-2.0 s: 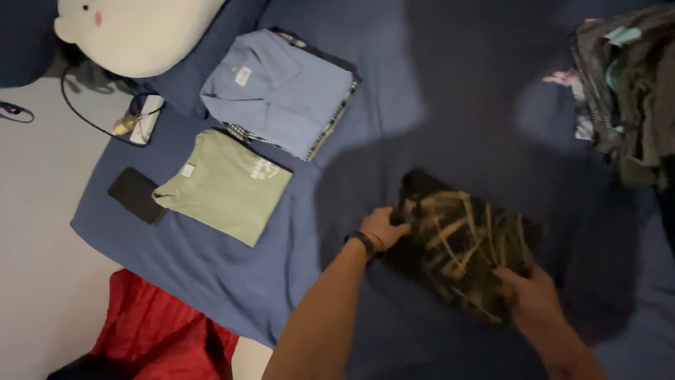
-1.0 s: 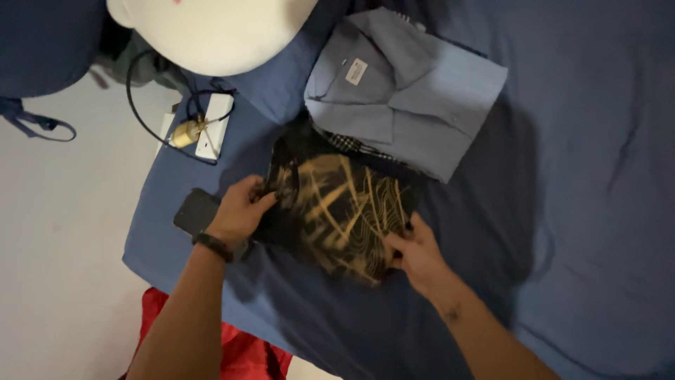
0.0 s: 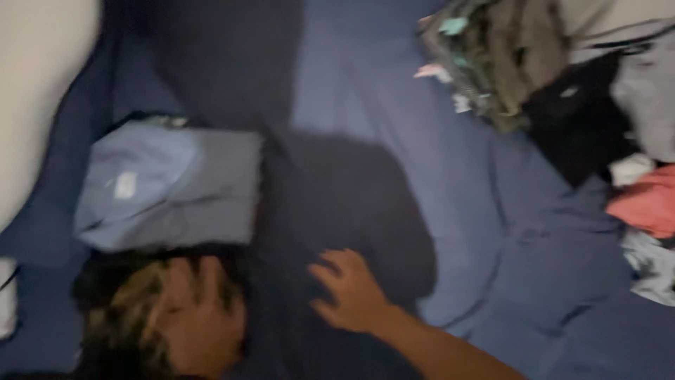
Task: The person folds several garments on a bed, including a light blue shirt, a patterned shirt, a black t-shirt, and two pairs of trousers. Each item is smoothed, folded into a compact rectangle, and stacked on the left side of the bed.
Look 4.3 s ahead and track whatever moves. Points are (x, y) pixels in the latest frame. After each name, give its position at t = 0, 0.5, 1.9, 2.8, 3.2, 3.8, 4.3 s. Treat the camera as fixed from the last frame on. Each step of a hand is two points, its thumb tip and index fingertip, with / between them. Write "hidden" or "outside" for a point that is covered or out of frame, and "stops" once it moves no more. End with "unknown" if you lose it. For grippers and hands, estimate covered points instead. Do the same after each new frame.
black and gold patterned shirt: (153, 317) (157, 299) stops
black t-shirt with white lettering: (580, 118) (567, 92) (589, 107) (537, 201) (560, 195) (493, 206) (465, 205)
left hand: (236, 297)/(208, 254) (486, 239)/(470, 195) (431, 181)/(430, 146) (400, 241)/(387, 224) (441, 227)/(424, 202) (348, 235)/(341, 225) (291, 243)/(275, 235)
right hand: (318, 303)/(314, 265) (558, 162)/(557, 159) (544, 222)/(524, 232) (509, 235)/(503, 224) (510, 242)/(516, 234) (432, 288)/(424, 267) (479, 226)/(488, 199)

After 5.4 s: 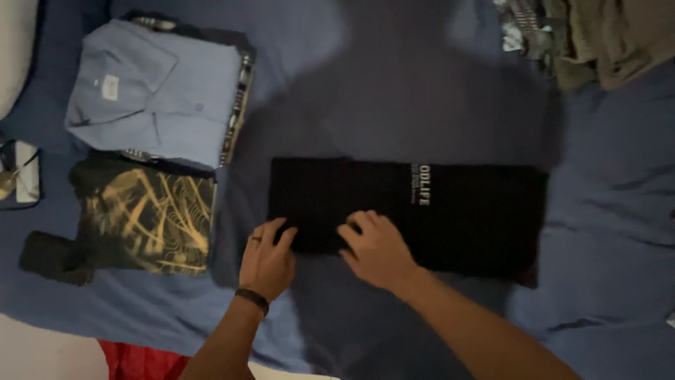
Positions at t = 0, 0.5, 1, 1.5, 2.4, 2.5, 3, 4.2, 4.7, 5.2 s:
black t-shirt with white lettering: (406, 214) (416, 215) (412, 214) (413, 216) (431, 208) (506, 199) (505, 197) (497, 197) (622, 235) (466, 290)
left hand: (287, 248)/(293, 229) (288, 250)/(282, 226) (282, 231)/(268, 212) (324, 200)/(318, 170) (346, 215)/(335, 199) (469, 231)/(458, 207) (512, 206)/(497, 186) (467, 194)/(444, 179) outside (379, 305)/(381, 275)
right hand: (346, 252)/(342, 232) (335, 209)/(359, 196) (343, 218)/(354, 202) (319, 221)/(316, 188) (509, 187)/(473, 191) (583, 176)/(520, 183) (589, 191)/(568, 176) (543, 193)/(569, 168) (613, 153)/(572, 146) (651, 115)/(611, 106)

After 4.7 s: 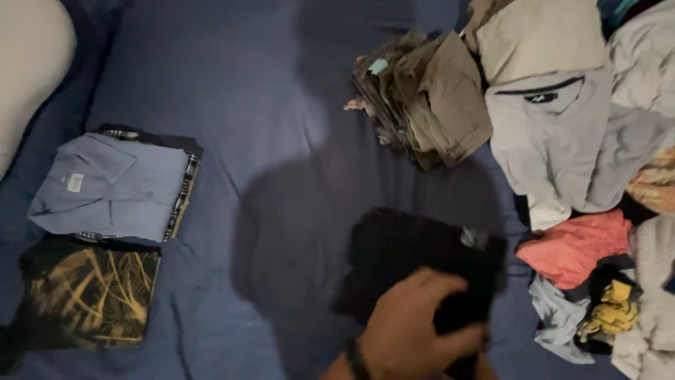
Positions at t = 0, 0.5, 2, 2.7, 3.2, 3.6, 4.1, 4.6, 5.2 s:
black t-shirt with white lettering: (424, 269) (328, 337) (29, 346) (90, 278) stops
light grey shirt: (564, 142) (564, 142) (564, 142) (564, 142) (564, 142) (564, 142) (587, 126) (506, 259) (384, 273)
left hand: (475, 336)/(461, 289) (249, 329)/(262, 312) (25, 335)/outside (182, 325)/(171, 277) (385, 285)/(375, 236) (390, 278)/(381, 231) (400, 270)/(392, 215) (446, 335)/(440, 314) (279, 335)/(301, 310)
right hand: (420, 216)/(407, 213) (426, 192)/(418, 187) (117, 336)/(118, 310) (243, 311)/(246, 276) (482, 201)/(498, 188) (570, 86)/(614, 46) (529, 164)/(535, 133) (462, 348)/(466, 323) (347, 376)/(346, 345)

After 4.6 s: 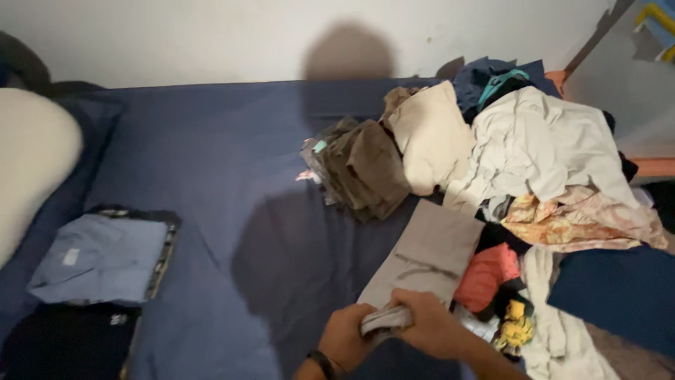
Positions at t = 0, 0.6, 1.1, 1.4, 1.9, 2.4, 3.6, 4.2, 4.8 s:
light grey shirt: (422, 266) (347, 302) (347, 301) (350, 293) (352, 300) (383, 253) (308, 295) (320, 290) (315, 286)
left hand: (385, 332)/(381, 316) (258, 363)/(277, 339) (304, 320)/(304, 286) (326, 304)/(324, 272) (303, 313)/(296, 291) (300, 360)/(317, 332) (233, 282)/(221, 269) (289, 282)/(277, 254) (271, 282)/(260, 258)
right hand: (388, 329)/(391, 310) outside/(314, 363) (416, 262)/(418, 238) (396, 259)/(388, 233) (415, 244)/(411, 231) (426, 205)/(416, 192) (361, 296)/(369, 271) (385, 280)/(395, 257) (398, 312)/(398, 285)

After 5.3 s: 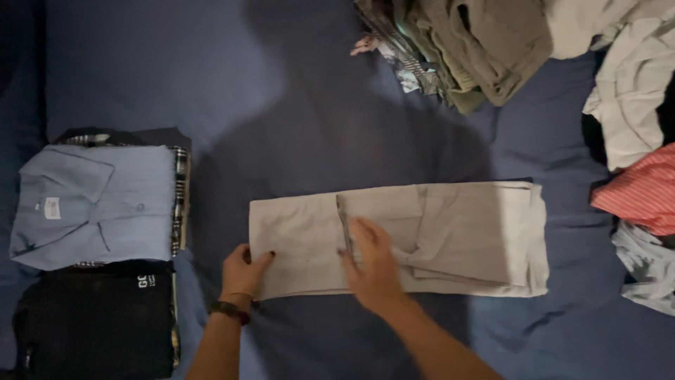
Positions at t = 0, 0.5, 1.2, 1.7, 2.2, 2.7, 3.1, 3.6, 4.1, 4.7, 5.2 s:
light grey shirt: (399, 240) (404, 244) (398, 246) (397, 247) (390, 248) (388, 241) (387, 240) (378, 239) (423, 240) (447, 238) (415, 239)
left hand: (270, 254)/(259, 247) (270, 251)/(266, 247) (311, 245)/(303, 213) (276, 255)/(244, 239) (252, 257)/(255, 235) (243, 253)/(261, 238) (248, 254)/(266, 238) (246, 255)/(261, 238) (329, 245)/(328, 218) (416, 247)/(402, 232) (226, 214)/(282, 214)
right hand: (346, 256)/(353, 224) (328, 227)/(347, 233) (313, 257)/(308, 214) (366, 258)/(372, 228) (341, 276)/(339, 266) (315, 264)/(313, 253) (309, 259)/(308, 252) (450, 290)/(447, 285) (548, 258)/(498, 255) (508, 229)/(486, 227) (340, 271)/(321, 258)

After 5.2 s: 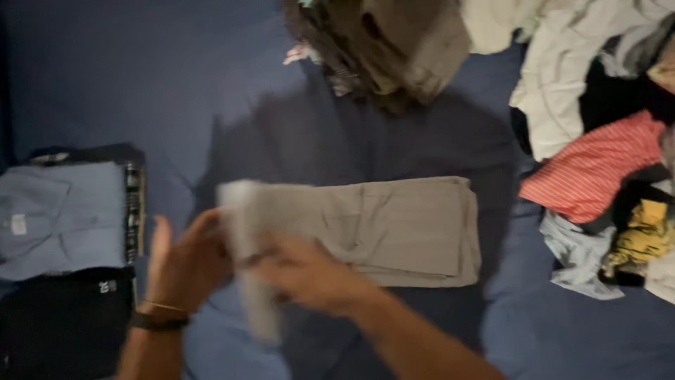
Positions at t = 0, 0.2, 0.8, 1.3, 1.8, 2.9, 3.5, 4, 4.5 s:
light grey shirt: (353, 234) (325, 246) (332, 248) (334, 242) (340, 239) (324, 240) (337, 234) (323, 233) (323, 237)
left hand: (168, 220)/(228, 217) (181, 252)/(179, 243) (221, 276)/(202, 256) (215, 284)/(204, 267) (197, 230)/(192, 215) (249, 234)/(243, 209) (225, 197)/(225, 204) (251, 236)/(233, 208) (225, 248)/(222, 232)
right hand: (268, 269)/(257, 257) (236, 271)/(235, 245) (260, 261)/(280, 244) (303, 243)/(313, 221) (315, 242)/(324, 215) (275, 243)/(277, 204) (277, 240)/(278, 198) (278, 232)/(282, 192) (319, 219)/(327, 198)

